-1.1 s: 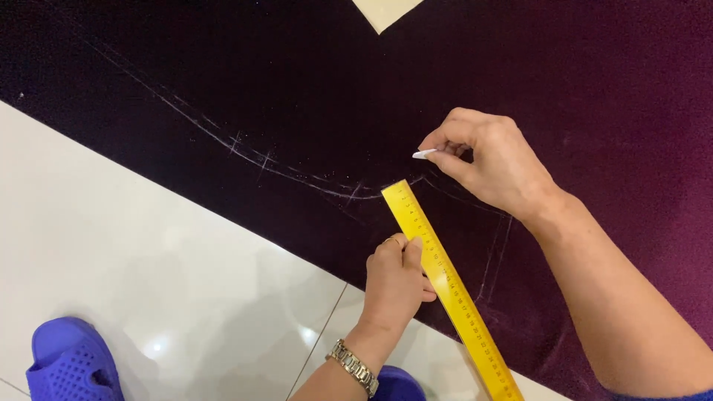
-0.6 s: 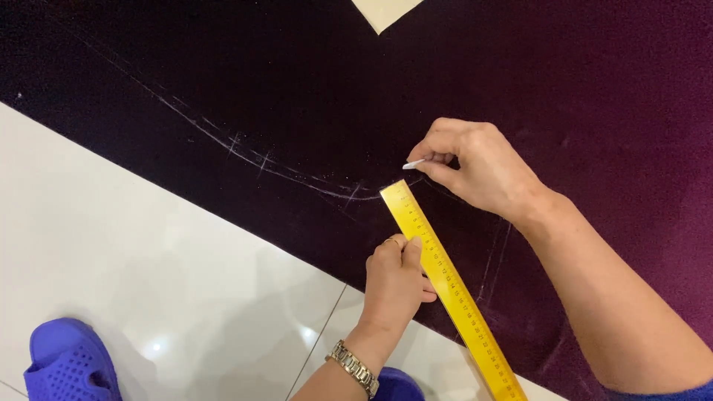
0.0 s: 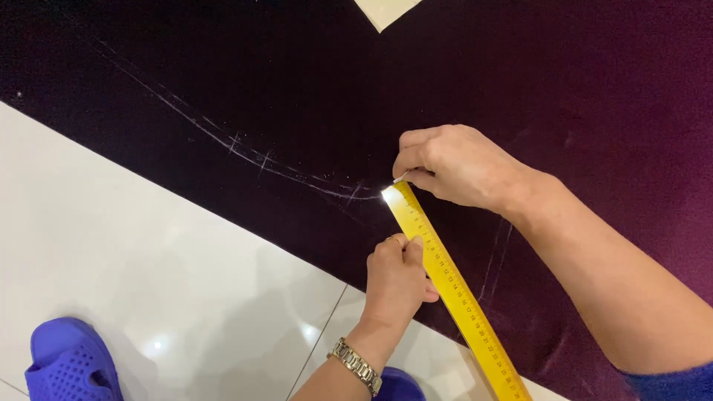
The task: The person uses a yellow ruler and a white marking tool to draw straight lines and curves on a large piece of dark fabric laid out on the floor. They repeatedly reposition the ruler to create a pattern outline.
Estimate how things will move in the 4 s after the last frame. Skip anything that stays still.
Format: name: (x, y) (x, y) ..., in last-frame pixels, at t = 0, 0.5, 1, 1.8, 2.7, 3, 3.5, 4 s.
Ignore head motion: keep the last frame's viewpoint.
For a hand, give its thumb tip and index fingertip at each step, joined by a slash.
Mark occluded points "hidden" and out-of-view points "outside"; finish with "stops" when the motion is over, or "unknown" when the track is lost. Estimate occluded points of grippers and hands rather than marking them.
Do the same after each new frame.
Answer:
yellow ruler: (458, 295) (476, 294) (487, 292) (491, 292) (454, 299) (452, 295) (456, 293) (457, 292)
white tailor's chalk: (400, 178) (442, 149) (434, 149) (420, 166) (450, 156) (436, 156) (429, 159) (421, 162)
left hand: (418, 243)/(419, 246) (433, 240)/(432, 241) (439, 233)/(439, 235) (438, 232)/(441, 237) (413, 247)/(423, 270) (419, 245)/(428, 262) (423, 242)/(430, 261) (421, 240)/(427, 264)
right hand: (409, 175)/(400, 179) (451, 150)/(443, 149) (442, 151)/(432, 149) (433, 164)/(421, 165) (457, 158)/(446, 158) (444, 159)/(436, 159) (437, 161)/(428, 160) (427, 165)/(418, 163)

